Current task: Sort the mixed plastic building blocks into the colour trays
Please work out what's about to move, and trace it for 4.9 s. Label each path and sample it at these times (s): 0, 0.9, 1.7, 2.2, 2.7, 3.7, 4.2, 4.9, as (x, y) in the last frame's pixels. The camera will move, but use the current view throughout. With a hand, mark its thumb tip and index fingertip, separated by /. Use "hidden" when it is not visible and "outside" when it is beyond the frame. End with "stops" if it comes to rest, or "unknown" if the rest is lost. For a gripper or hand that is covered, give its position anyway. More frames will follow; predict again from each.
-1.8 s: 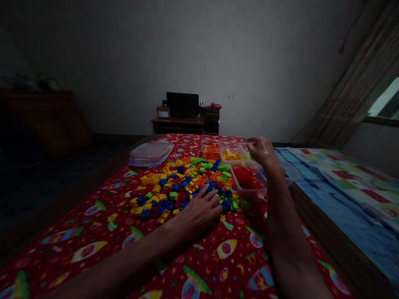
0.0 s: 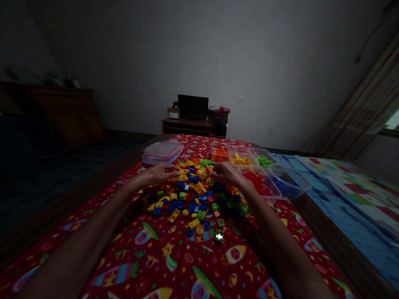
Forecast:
orange building block: (209, 171) (220, 151) hidden hidden hidden hidden hidden hidden
long yellow building block: (199, 189) (199, 189) (196, 181) (226, 158) (234, 158) hidden hidden hidden
yellow building block: hidden hidden hidden hidden hidden (211, 172) (207, 176) (238, 154)
left hand: (181, 174)/(181, 173) (192, 175)/(196, 173) (190, 178)/(196, 173) (195, 180)/(203, 174) (198, 181)/(203, 175) (193, 178)/(198, 167) (203, 177)/(200, 166) (201, 175)/(204, 174)
right hand: (210, 173)/(216, 178) (221, 152)/(224, 159) (202, 185)/(202, 181) (229, 164)/(229, 165) (233, 153)/(233, 155) (209, 177)/(208, 171) (206, 183)/(202, 176) (237, 156)/(237, 161)

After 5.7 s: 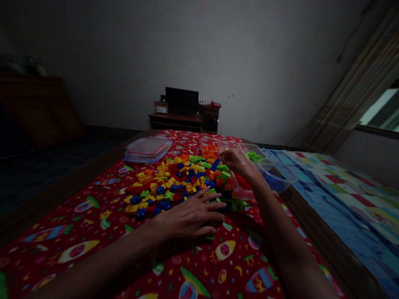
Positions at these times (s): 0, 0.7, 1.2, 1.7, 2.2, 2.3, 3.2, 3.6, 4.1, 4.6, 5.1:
long orange building block: hidden hidden hidden hidden (208, 173) (208, 170) (213, 167) hidden hidden hidden hidden
left hand: (214, 228)/(224, 219) (201, 198)/(202, 197) (188, 184)/(190, 185) (189, 183)/(191, 186) (188, 180)/(193, 181) (189, 181)/(194, 182) (194, 182)/(194, 175) (193, 183)/(195, 178) (193, 177)/(195, 181) (192, 179)/(196, 181) (192, 182)/(195, 186)
right hand: (225, 161)/(219, 163) (219, 176)/(211, 173) (215, 170)/(216, 171) (212, 176)/(212, 175) (207, 168)/(211, 172) (207, 166)/(212, 173) (208, 161)/(210, 168) (207, 141)/(210, 146) (200, 166)/(201, 168) (209, 141)/(212, 147) (202, 174)/(195, 169)

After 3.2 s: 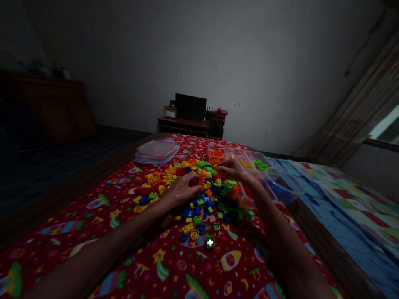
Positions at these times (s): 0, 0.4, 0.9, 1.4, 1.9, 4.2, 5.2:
left hand: (201, 186)/(201, 180) (200, 187)/(201, 183) (201, 182)/(201, 186) (199, 183)/(203, 186) (200, 186)/(201, 191) (201, 188)/(202, 193) (196, 180)/(197, 183)
right hand: (216, 167)/(217, 173) (216, 147)/(218, 152) (208, 171)/(208, 174) (217, 147)/(220, 153) (209, 179)/(202, 174) (243, 157)/(239, 152) (214, 182)/(208, 178)

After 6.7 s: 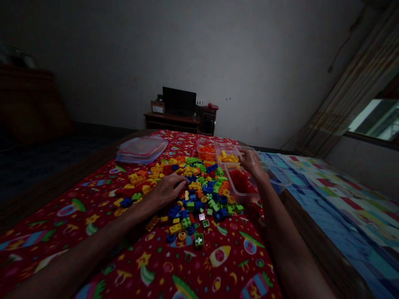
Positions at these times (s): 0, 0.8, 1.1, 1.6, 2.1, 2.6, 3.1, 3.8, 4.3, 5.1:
left hand: (185, 182)/(188, 185) (185, 183)/(189, 187) (185, 183)/(189, 188) (186, 183)/(188, 188) (186, 184)/(189, 187) (185, 182)/(187, 187) (226, 256)/(235, 244) (198, 181)/(202, 177) (243, 227)/(245, 227) (193, 170)/(194, 168)
right hand: (239, 156)/(236, 154) (208, 179)/(203, 182) (204, 181)/(201, 180) (202, 182)/(199, 176) (199, 183)/(197, 175) (230, 155)/(229, 155) (216, 163)/(215, 166) (225, 157)/(223, 161) (225, 157)/(223, 161) (215, 170)/(211, 171)

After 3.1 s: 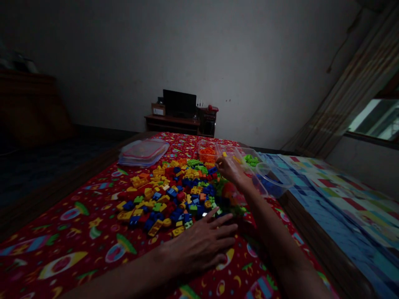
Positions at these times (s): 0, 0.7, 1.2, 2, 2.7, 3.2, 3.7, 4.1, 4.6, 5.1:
small green building block: hidden hidden hidden hidden hidden hidden hidden (230, 161) (242, 150) hidden
left hand: (229, 259)/(238, 246) (200, 184)/(204, 179) (246, 229)/(247, 229) (195, 172)/(196, 171) (184, 173)/(188, 172) (184, 174)/(189, 173) (184, 175)/(188, 174) (187, 177)/(190, 174) (186, 179)/(185, 177) (187, 179)/(186, 177)
right hand: (218, 165)/(216, 168) (226, 159)/(224, 163) (226, 159)/(224, 163) (217, 172)/(213, 173) (201, 184)/(192, 182) (197, 192)/(187, 188) (199, 189)/(193, 188) (233, 164)/(229, 160) (246, 154)/(243, 150) (233, 174)/(233, 176)

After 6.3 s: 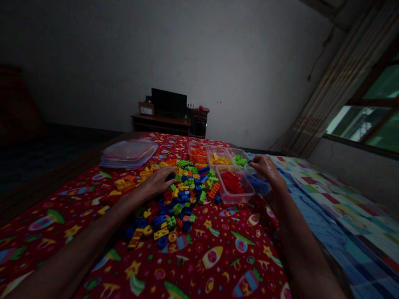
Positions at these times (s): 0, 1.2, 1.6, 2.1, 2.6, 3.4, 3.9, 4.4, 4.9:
left hand: (176, 180)/(175, 178) (173, 187)/(173, 185) (181, 180)/(180, 172) (181, 170)/(180, 171) (165, 164)/(166, 165) (167, 181)/(172, 179) (167, 179)/(168, 177) (168, 175)/(166, 175) (173, 170)/(172, 174)
right hand: (251, 164)/(250, 167) (196, 176)/(196, 177) (189, 179)/(187, 175) (194, 177)/(190, 172) (228, 148)/(229, 145) (178, 180)/(172, 174) (174, 181)/(167, 173) (172, 182)/(166, 169) (176, 180)/(169, 169)

